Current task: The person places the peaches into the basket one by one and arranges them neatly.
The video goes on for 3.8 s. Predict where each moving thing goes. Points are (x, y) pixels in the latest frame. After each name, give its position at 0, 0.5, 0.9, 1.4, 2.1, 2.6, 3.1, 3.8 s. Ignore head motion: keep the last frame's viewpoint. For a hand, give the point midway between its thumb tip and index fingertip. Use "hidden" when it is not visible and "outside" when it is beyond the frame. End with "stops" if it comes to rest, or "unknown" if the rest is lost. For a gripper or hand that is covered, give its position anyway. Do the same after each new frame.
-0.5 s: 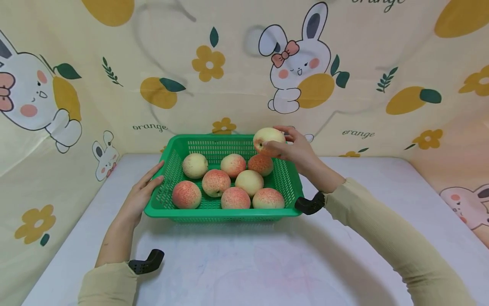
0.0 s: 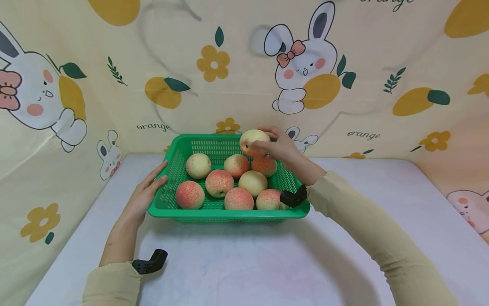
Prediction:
yellow-pink peach: (254, 144) (233, 151) (219, 156) (205, 162) (198, 169) (192, 176) stops
right hand: (259, 136) (236, 142) (222, 147) (206, 155) (198, 162) (190, 169) (196, 164) unknown

